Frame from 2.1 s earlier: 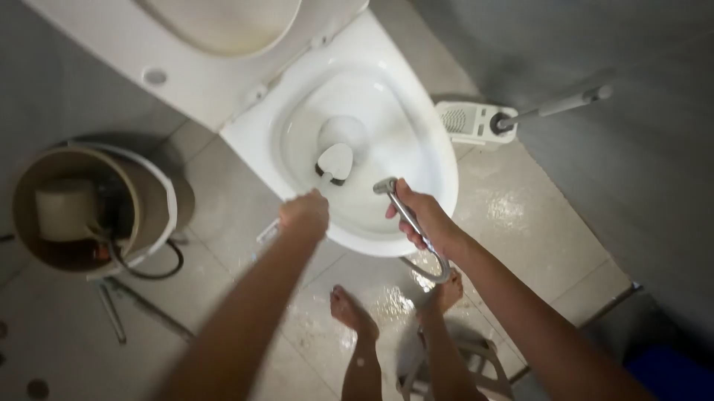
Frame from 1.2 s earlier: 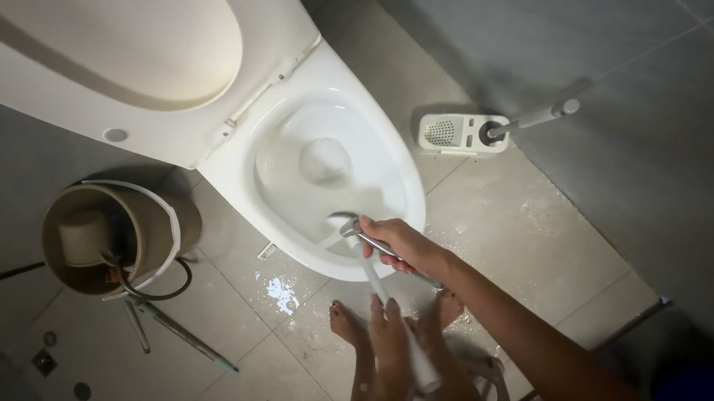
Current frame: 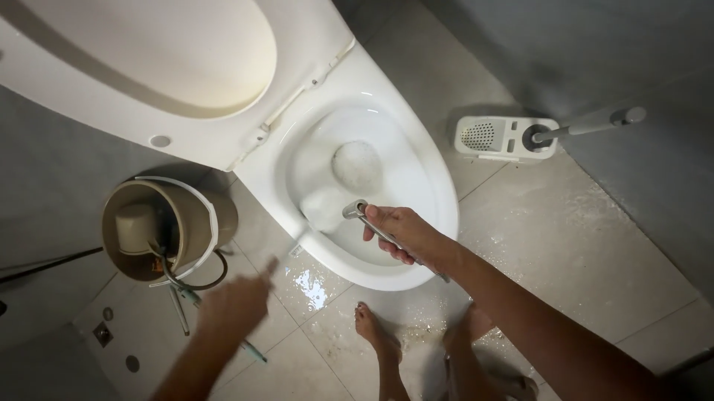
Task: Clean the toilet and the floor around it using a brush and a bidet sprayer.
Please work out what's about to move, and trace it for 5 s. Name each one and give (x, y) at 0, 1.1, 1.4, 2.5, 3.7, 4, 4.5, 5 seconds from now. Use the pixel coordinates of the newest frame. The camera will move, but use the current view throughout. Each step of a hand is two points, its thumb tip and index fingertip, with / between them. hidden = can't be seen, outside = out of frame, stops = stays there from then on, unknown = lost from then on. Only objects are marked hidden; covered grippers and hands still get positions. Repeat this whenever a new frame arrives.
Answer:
white long-handled toilet brush: (288, 252) (407, 230) (360, 175) (367, 163) (399, 204) (391, 259) (387, 273) (427, 278)
chrome bidet sprayer with hose: (376, 227) (453, 174) (441, 168) (416, 180) (431, 185) (465, 235) (475, 245) (453, 233)
left hand: (264, 292)/(270, 263) (402, 254)/(400, 233) (361, 195)/(372, 186) (389, 192)/(390, 182) (386, 251)/(385, 216) (337, 292)/(365, 259) (355, 307)/(369, 272) (415, 315)/(410, 291)
right hand: (367, 206)/(370, 242) (452, 158)/(437, 178) (440, 153)/(427, 168) (415, 163)/(403, 181) (436, 177)/(423, 190) (464, 208)/(456, 241) (478, 221)/(464, 252) (458, 210)/(449, 245)

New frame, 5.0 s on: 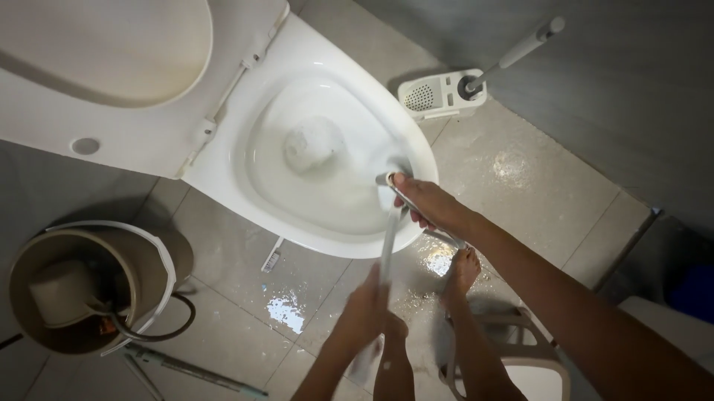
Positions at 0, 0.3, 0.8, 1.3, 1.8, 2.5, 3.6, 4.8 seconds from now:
white long-handled toilet brush: (388, 245) (349, 196) (352, 222) (328, 244) (332, 250) (341, 168) (214, 206) (84, 213)
chrome bidet sprayer with hose: (402, 196) (405, 196) (398, 206) (376, 225) (368, 186) (365, 208) (144, 204) (31, 157)
left hand: (384, 281)/(376, 262) (358, 217)/(355, 222) (360, 250)/(348, 238) (317, 276)/(311, 248) (327, 276)/(318, 252) (340, 190)/(340, 198) (248, 168)/(260, 177) (42, 78)/(32, 83)
right hand: (400, 173)/(401, 209) (402, 171)/(404, 209) (390, 184)/(400, 219) (356, 209)/(385, 238) (359, 172)/(365, 201) (361, 186)/(380, 230) (123, 268)/(150, 217) (28, 194)/(45, 185)

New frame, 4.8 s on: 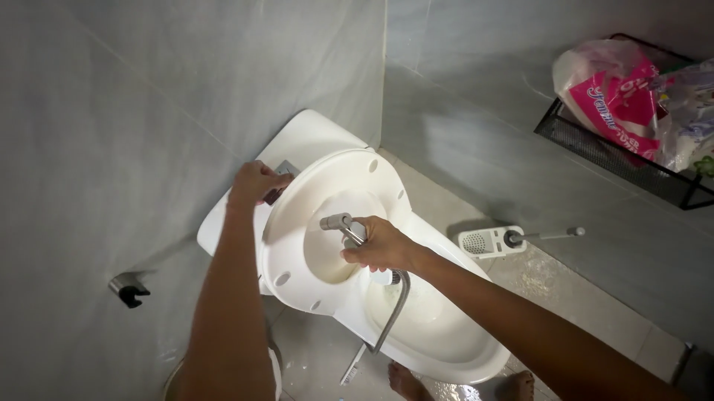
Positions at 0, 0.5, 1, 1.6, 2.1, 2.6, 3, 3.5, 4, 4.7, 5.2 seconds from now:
white long-handled toilet brush: (379, 271) (374, 276) (375, 273) (379, 277) (380, 284) (377, 281) (378, 283) (377, 288) (383, 297) (441, 306) (458, 324)
chrome bidet sprayer with hose: (348, 232) (342, 234) (346, 231) (357, 234) (360, 239) (361, 237) (364, 239) (365, 245) (374, 260) (464, 289) (541, 268)
left hand: (289, 180)/(273, 181) (286, 191)/(254, 178) (291, 187)/(257, 172) (284, 183)/(259, 169) (286, 183)/(257, 164) (275, 177)/(247, 163) (273, 177)/(244, 162) (276, 181)/(247, 165) (257, 167)/(239, 162) (440, 295)/(455, 299) (456, 335)/(453, 345)
right hand: (344, 256)/(347, 251) (337, 257)/(342, 249) (341, 255)/(346, 248) (350, 256)/(355, 250) (353, 260)/(360, 255) (356, 260)/(359, 255) (359, 263)/(364, 259) (359, 267)/(364, 263) (370, 281)/(374, 276) (460, 315)/(459, 306) (519, 268)/(520, 283)

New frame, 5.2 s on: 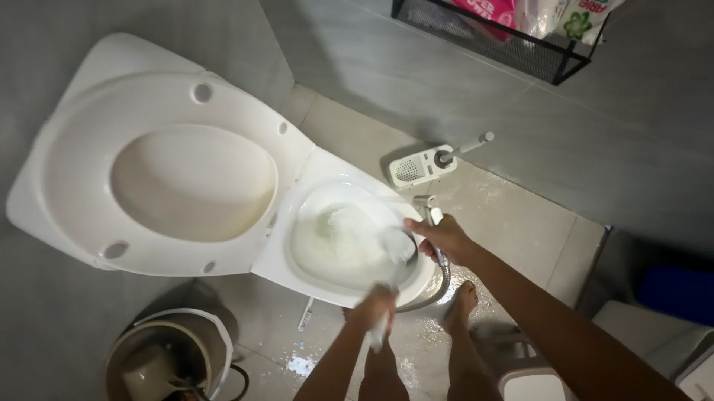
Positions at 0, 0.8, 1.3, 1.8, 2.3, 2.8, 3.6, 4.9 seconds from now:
white long-handled toilet brush: (393, 278) (395, 260) (402, 281) (430, 273) (430, 225) (425, 223) (406, 208) (415, 212)
chrome bidet sprayer with hose: (431, 221) (448, 249) (444, 267) (449, 256) (462, 213) (451, 193) (443, 202) (449, 172)
left hand: (390, 289)/(389, 298) (410, 274)/(408, 278) (412, 303)/(411, 297) (440, 301)/(432, 284) (445, 237)/(436, 231) (437, 248)/(419, 230) (418, 218)/(412, 219) (435, 232)/(419, 225)
right hand: (406, 225)/(415, 237) (434, 259)/(451, 265) (436, 282)/(451, 285) (444, 271)/(452, 276) (453, 222)/(461, 227) (452, 177)/(446, 197) (441, 185)/(437, 202) (452, 158)/(444, 174)

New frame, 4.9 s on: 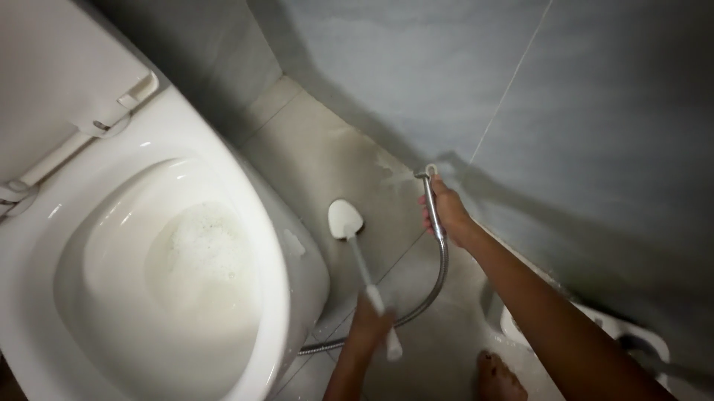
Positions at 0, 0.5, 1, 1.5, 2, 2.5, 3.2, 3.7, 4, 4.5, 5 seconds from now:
white long-handled toilet brush: (361, 267) (375, 264) (381, 162) (360, 123) (317, 112) (331, 117) (315, 117) (302, 122) (299, 125) (297, 123) (303, 120)
chrome bidet sprayer with hose: (431, 200) (444, 189) (446, 178) (433, 147) (430, 138) (407, 132) (396, 121) (367, 110) (349, 108) (334, 110) (333, 111)
left hand: (389, 313)/(366, 293) (375, 312)/(369, 297) (408, 181)/(404, 185) (380, 143)/(377, 142) (329, 125)/(328, 128) (344, 128)/(343, 132) (322, 131)/(322, 134) (336, 145)/(331, 142) (325, 145)/(322, 141) (326, 141)/(322, 138) (327, 136)/(321, 135)
right hand: (438, 175)/(421, 205) (448, 163)/(434, 185) (461, 158)/(440, 185) (441, 144)/(422, 162) (443, 128)/(420, 149) (416, 119)/(401, 146) (406, 111)/(389, 137) (375, 97)/(362, 126) (354, 92)/(345, 123) (339, 93)/(331, 126) (339, 94)/(330, 128)

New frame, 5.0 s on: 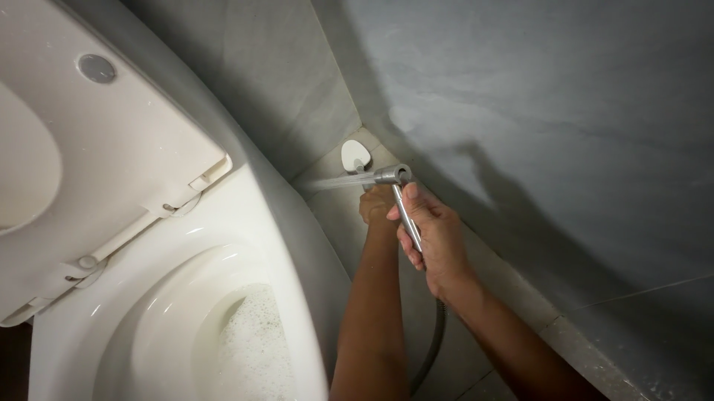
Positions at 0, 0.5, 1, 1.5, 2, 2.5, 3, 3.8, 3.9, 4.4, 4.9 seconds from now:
white long-handled toilet brush: (364, 178) (313, 207) (367, 176) (422, 242) (411, 243) (371, 260) (375, 277) (377, 336) (367, 312) (506, 356) (516, 379)
chrome bidet sprayer with hose: (402, 204) (426, 218) (483, 224) (507, 254) (511, 275) (489, 286) (484, 285) (470, 287) (475, 292) (628, 369) outside
left hand: (387, 199)/(381, 196) (341, 216)/(337, 215) (372, 201)/(373, 189) (440, 276)/(439, 274) (426, 276)/(423, 277) (397, 290)/(393, 289) (404, 316)/(399, 309) outside/(371, 372) (377, 368)/(365, 341) outside/(469, 375) outside/(489, 378)
right hand: (413, 186)/(395, 220) (440, 199)/(414, 230) (499, 210)/(469, 232) (520, 236)/(493, 262) (522, 256)/(493, 283) (504, 262)/(476, 298) (494, 266)/(471, 299) (480, 280)/(461, 310) (485, 288)/(467, 316) (654, 359)/(602, 367) outside

